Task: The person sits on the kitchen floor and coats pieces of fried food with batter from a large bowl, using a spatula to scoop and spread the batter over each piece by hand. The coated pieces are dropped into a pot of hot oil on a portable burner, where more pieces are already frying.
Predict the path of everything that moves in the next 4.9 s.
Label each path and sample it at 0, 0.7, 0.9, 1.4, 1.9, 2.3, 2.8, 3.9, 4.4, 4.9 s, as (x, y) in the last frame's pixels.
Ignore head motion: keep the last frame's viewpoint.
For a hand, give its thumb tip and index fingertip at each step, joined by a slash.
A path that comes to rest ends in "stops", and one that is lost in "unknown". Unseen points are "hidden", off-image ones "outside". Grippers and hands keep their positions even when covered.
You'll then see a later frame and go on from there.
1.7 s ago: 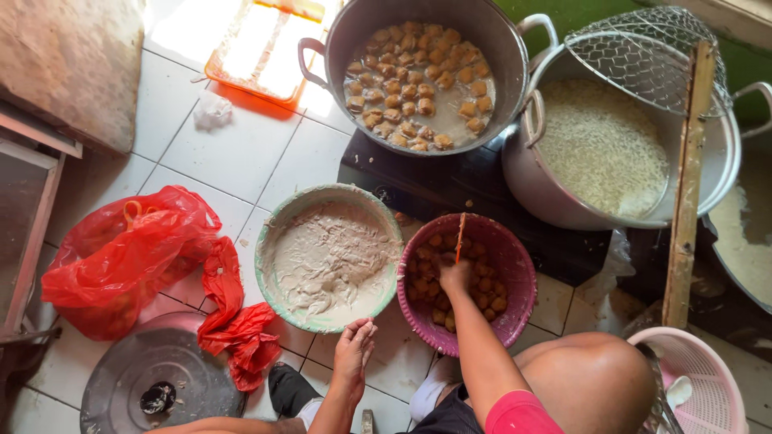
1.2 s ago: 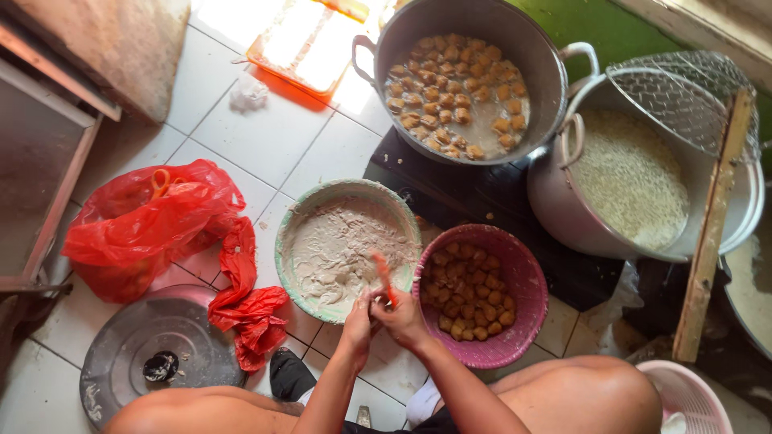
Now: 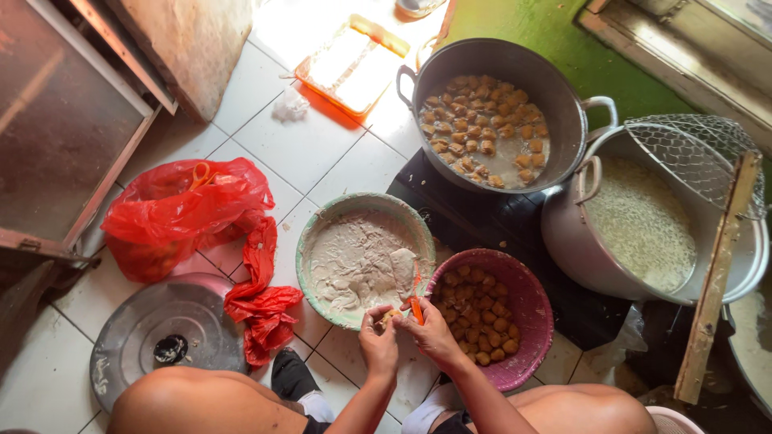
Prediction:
orange spatula: (410, 289) (408, 277) (402, 278) (422, 283) (408, 294) (449, 273) (523, 264) (499, 308) (516, 319) (410, 281)
fried tofu piece: (390, 317) (380, 274) (382, 267) (387, 282) (373, 261) (381, 298) hidden hidden hidden hidden
left hand: (392, 310)/(387, 301) (375, 278)/(374, 278) (381, 273)/(378, 268) (397, 294)/(385, 255) (371, 271)/(378, 254) (393, 302)/(391, 294) (422, 211)/(413, 194) (381, 339)/(382, 328) (397, 344)/(402, 334) (373, 300)/(391, 295)
right hand: (398, 315)/(401, 310) (419, 298)/(406, 312) (422, 298)/(410, 304) (438, 302)/(438, 291) (429, 309)/(429, 305) (459, 290)/(436, 302) (519, 289)/(495, 285) (486, 321)/(493, 319) (496, 327)/(506, 333) (393, 310)/(396, 293)

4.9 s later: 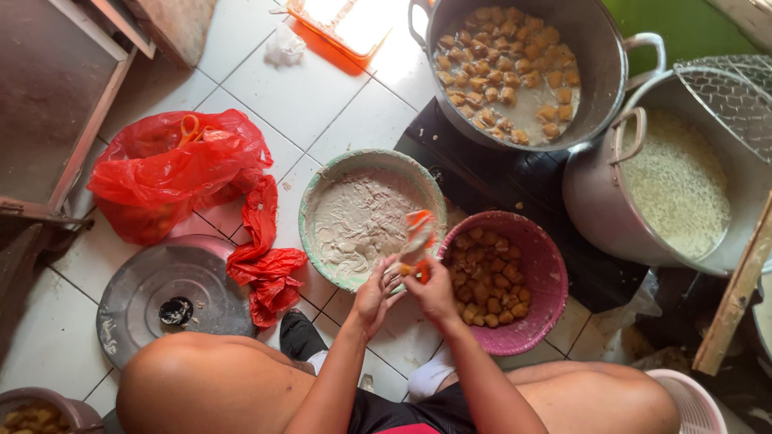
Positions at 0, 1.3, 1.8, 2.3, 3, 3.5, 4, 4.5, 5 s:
orange spatula: (419, 244) (439, 235) (448, 234) (425, 248) (445, 257) (423, 260) (501, 240) (556, 232) (493, 270)
fried tofu piece: (403, 270) (413, 275) (414, 270) (400, 250) (403, 249) (389, 250) (403, 228) hidden hidden
left hand: (380, 263)/(398, 257) (419, 277)/(409, 266) (414, 271)/(414, 267) (410, 258)/(399, 241) (409, 258)/(407, 235) (397, 255)/(399, 236) (413, 231)/(410, 223) (357, 212)/(369, 203) (344, 264)/(357, 256)
right hand: (400, 273)/(404, 256) (427, 275)/(433, 276) (432, 276)/(438, 275) (447, 273)/(433, 276) (470, 274)/(474, 261) (446, 281)/(435, 279) (514, 265)/(485, 277) (522, 239)/(531, 256) (464, 281)/(482, 286)

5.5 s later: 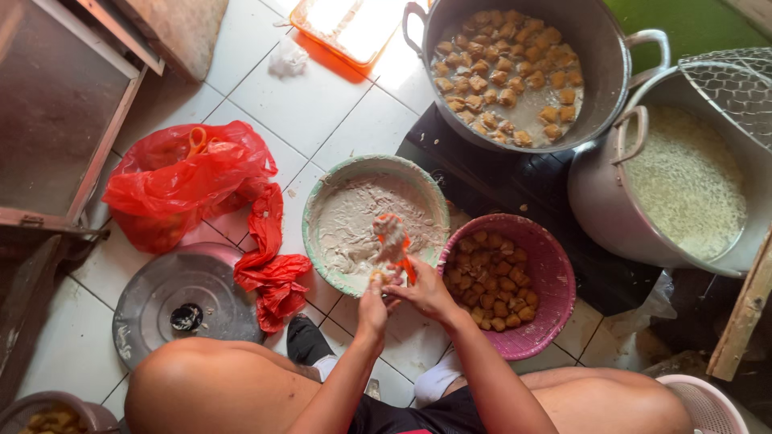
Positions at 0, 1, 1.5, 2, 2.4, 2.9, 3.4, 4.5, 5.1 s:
orange spatula: (394, 245) (428, 252) (427, 242) (415, 254) (429, 250) (418, 270) (422, 248) (530, 270) (500, 236)
fried tofu piece: (386, 278) (408, 284) (411, 282) (388, 249) (397, 254) (373, 238) (385, 254) hidden hidden
left hand: (375, 275)/(391, 268) (407, 284)/(402, 278) (402, 288)/(409, 278) (381, 256)/(382, 247) (405, 270)/(388, 231) (375, 248)/(365, 215) (395, 276)/(368, 236) (378, 289)/(377, 273) (398, 287)/(410, 279)
right hand: (390, 282)/(394, 266) (411, 290)/(419, 285) (423, 281)/(423, 276) (434, 275)/(429, 288) (450, 272)/(448, 260) (448, 285)/(446, 274) (441, 275)/(428, 290) (498, 278)/(516, 291) (463, 263)/(469, 263)

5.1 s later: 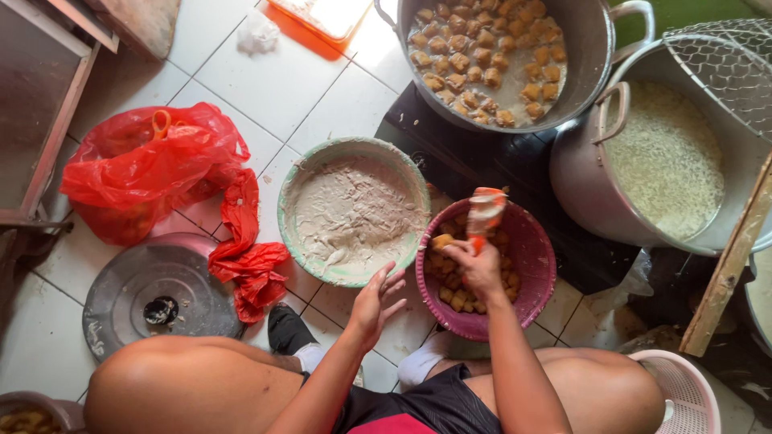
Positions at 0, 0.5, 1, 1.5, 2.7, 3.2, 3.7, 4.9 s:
orange spatula: (482, 218) (379, 247) (358, 275) (416, 237) (426, 247) (418, 257) (482, 227) (475, 254)
fried tofu piece: (442, 242) (407, 321) (412, 323) (404, 268) (394, 244) (367, 237) (366, 265) hidden
left hand: (380, 273)/(393, 265) (397, 303)/(407, 301) (401, 308)/(413, 305) (403, 269)/(392, 256) (399, 262)/(389, 219) (376, 250)/(371, 225) (376, 268)/(372, 259) (376, 292)/(378, 294)
right hand: (446, 247)/(452, 246) (396, 254)/(391, 247) (382, 285)/(361, 276) (409, 277)/(415, 270) (448, 266)/(450, 254) (442, 272)/(440, 268) (489, 253)/(467, 255) (464, 268)/(475, 263)

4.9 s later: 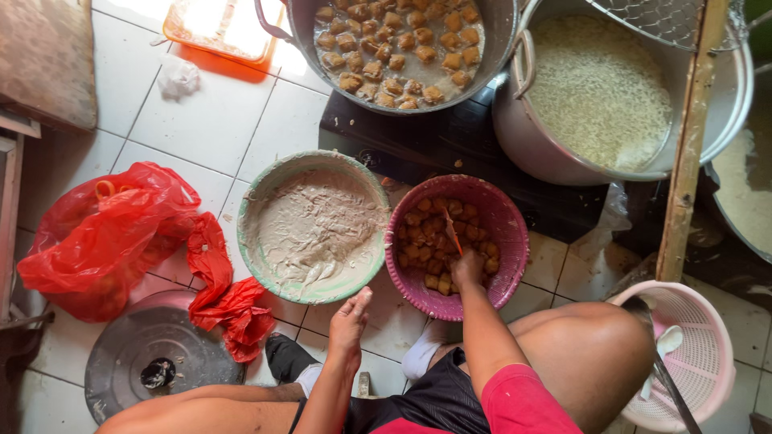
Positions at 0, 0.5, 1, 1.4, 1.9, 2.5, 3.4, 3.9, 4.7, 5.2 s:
orange spatula: (454, 233) (402, 215) (329, 262) (327, 280) (381, 233) (371, 240) (378, 237) (382, 245) (455, 194) (511, 181)
fried tofu piece: hidden (374, 248) (383, 315) (390, 310) (378, 282) (339, 253) (348, 243) (331, 247) (371, 272) hidden
left hand: (366, 297)/(369, 297) (364, 276)/(362, 261) (366, 302)/(386, 304) (397, 293)/(398, 292) (383, 287)/(371, 285) (339, 254)/(345, 250) (346, 265)/(348, 236) (347, 252)/(334, 240) (383, 261)/(381, 257) (384, 236)/(374, 220)
right hand: (446, 249)/(457, 241) (379, 245)/(379, 246) (346, 267)/(345, 266) (341, 287)/(337, 287) (382, 280)/(391, 274) (395, 263)/(386, 278) (403, 250)/(400, 244) (414, 251)/(414, 237) (467, 218)/(444, 227) (479, 202)/(483, 201)

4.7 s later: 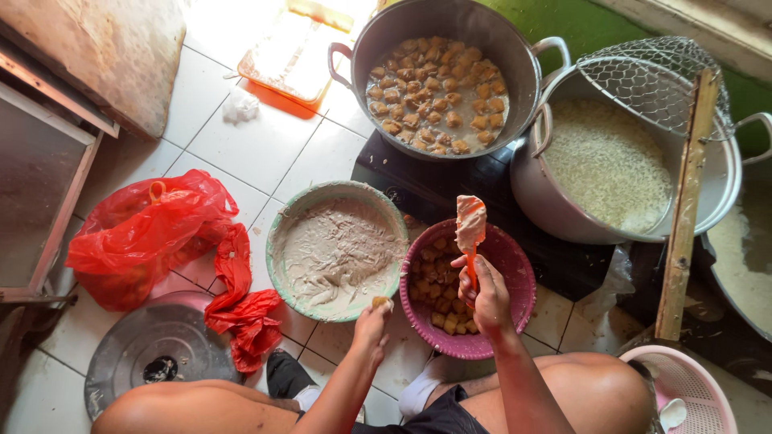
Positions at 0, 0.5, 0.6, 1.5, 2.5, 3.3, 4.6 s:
orange spatula: (470, 235) (523, 233) (504, 248) (480, 261) (353, 309) (388, 264) (380, 278)
fried tofu piece: hidden hidden hidden hidden (384, 347) (376, 302) (352, 285)
left hand: (393, 293)/(391, 290) (400, 266)/(391, 252) (394, 291)/(386, 280) (405, 332)/(405, 318) (389, 345)/(386, 329) (379, 311)/(372, 294) (342, 301)/(343, 266)
right hand: (480, 258)/(457, 264) (491, 248)/(495, 248) (477, 259)/(480, 257) (457, 273)/(466, 274) (372, 309)/(364, 305) (386, 301)/(387, 302) (403, 292)/(401, 285)

